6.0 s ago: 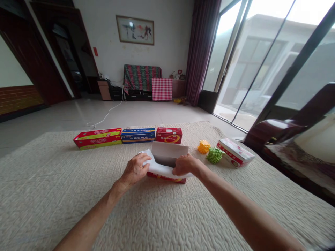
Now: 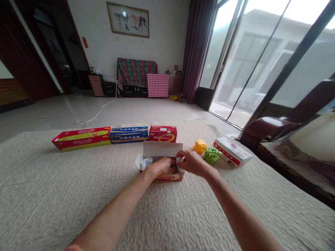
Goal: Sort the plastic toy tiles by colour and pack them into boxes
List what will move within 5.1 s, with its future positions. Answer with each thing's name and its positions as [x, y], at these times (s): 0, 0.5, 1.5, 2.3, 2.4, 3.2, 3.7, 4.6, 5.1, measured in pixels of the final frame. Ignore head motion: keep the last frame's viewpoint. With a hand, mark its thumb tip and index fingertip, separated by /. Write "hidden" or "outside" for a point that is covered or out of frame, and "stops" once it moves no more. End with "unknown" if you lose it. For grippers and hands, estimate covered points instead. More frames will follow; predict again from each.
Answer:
open red cardboard box: [162, 165] [162, 165] [162, 163] [162, 165] [160, 166] [164, 165] [164, 164] [167, 157] [168, 157]
white cloth: [148, 164] [148, 165] [152, 164] [154, 169] [160, 169] [164, 169] [166, 168] [168, 160] [168, 160]
left hand: [176, 169]/[178, 170] [177, 169]/[177, 172] [140, 155]/[139, 158] [142, 163]/[145, 161] [142, 163]/[145, 160] unknown
right hand: [181, 163]/[177, 160] [183, 164]/[177, 161] [148, 166]/[151, 170] [156, 165]/[152, 167] [168, 158]/[166, 156] [183, 162]/[181, 151] [184, 160]/[179, 153] [184, 155]/[180, 146] [185, 151]/[183, 141]

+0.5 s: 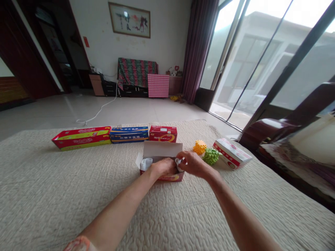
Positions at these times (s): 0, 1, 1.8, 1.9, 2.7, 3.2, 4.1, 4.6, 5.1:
open red cardboard box: [163, 165] [163, 162] [163, 165] [162, 165] [164, 165] [164, 164] [166, 158] [168, 158] [169, 157]
white cloth: [148, 165] [152, 164] [154, 169] [160, 169] [164, 169] [167, 169] [169, 160] stops
left hand: [177, 170]/[177, 172] [141, 155]/[139, 157] [143, 163]/[145, 161] [142, 163]/[145, 160] unknown
right hand: [183, 165]/[178, 162] [149, 166]/[151, 170] [156, 165]/[152, 167] [168, 158]/[167, 156] [183, 163]/[181, 152] [185, 161]/[180, 153] [185, 155]/[180, 146] [185, 151]/[183, 142] [208, 154]/[211, 145]

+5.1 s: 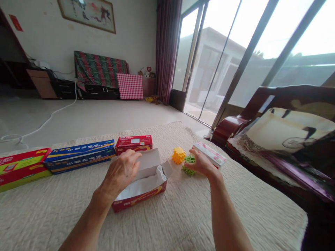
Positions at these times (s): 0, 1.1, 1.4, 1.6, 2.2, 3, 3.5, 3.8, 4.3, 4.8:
open red cardboard box: [141, 183] [138, 182] [137, 182] [138, 182] [137, 183] [135, 179] stops
green triangular tile: hidden [187, 160] [179, 158] [173, 177] [171, 180] stops
green square tile: hidden hidden hidden hidden [190, 161] [134, 183] [132, 190] [131, 192] stops
left hand: [136, 161]/[140, 157] [123, 159]/[127, 156] [123, 159]/[127, 156] [123, 159]/[126, 155] [122, 159]/[125, 154] [119, 157]/[125, 157] [119, 158]/[126, 158] stops
right hand: [187, 164]/[188, 152] [187, 163]/[186, 159] [179, 162]/[179, 158] [174, 181]/[172, 178] [188, 163]/[188, 157] [138, 188]/[131, 181] [144, 184]/[142, 187] [142, 190]/[141, 192] [138, 195]/[136, 193] [137, 198]/[137, 194]

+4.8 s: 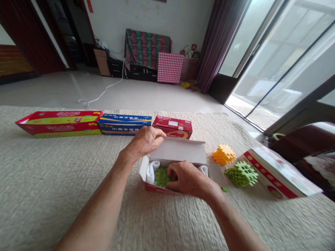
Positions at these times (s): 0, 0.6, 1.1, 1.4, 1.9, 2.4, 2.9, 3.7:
green square tile: [163, 177] [164, 165] stops
green square tile: hidden hidden hidden hidden hidden hidden [251, 169] [229, 155]
left hand: [161, 137]/[167, 140] [168, 151]/[176, 149] [161, 155]/[169, 153] [163, 153]/[164, 158] [164, 149]/[164, 155] [164, 149]/[165, 154] [163, 149]/[168, 151] [164, 149]/[168, 151]
right hand: [171, 186]/[172, 182] [195, 166]/[194, 167] [204, 164]/[205, 159] [203, 157]/[199, 156] [205, 153]/[206, 156] [199, 151]/[201, 147] [205, 155]/[206, 145] [223, 161]/[221, 151]

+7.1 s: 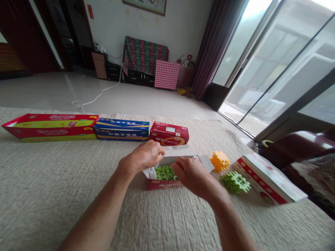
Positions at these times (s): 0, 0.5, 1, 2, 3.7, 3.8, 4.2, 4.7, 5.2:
green square tile: [237, 180] [237, 180] [237, 180] [237, 180] [238, 179] [238, 179] [242, 171] [185, 165] [182, 173]
left hand: [161, 157]/[160, 163] [161, 156]/[160, 163] [161, 157]/[160, 163] [154, 160]/[163, 157] unknown
right hand: [176, 165]/[180, 177] [169, 170]/[168, 179] [167, 171]/[167, 179] unknown

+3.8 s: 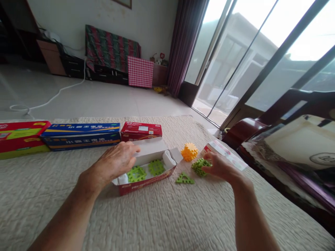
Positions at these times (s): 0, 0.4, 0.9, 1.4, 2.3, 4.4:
green square tile: [203, 164] [204, 156] [156, 161] [153, 169] [152, 169] hidden
green square tile: hidden hidden [199, 165] [199, 165] [199, 165] [156, 166]
right hand: [205, 167]/[203, 160] [201, 159]/[201, 155] [155, 166]/[158, 163] [158, 160]/[156, 167] [158, 165]/[157, 170] [158, 166]/[159, 161]

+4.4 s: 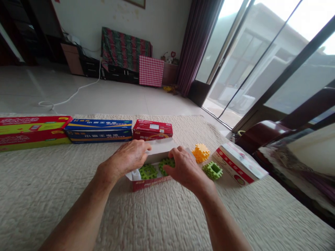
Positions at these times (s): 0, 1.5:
green square tile: [214, 168] [166, 162]

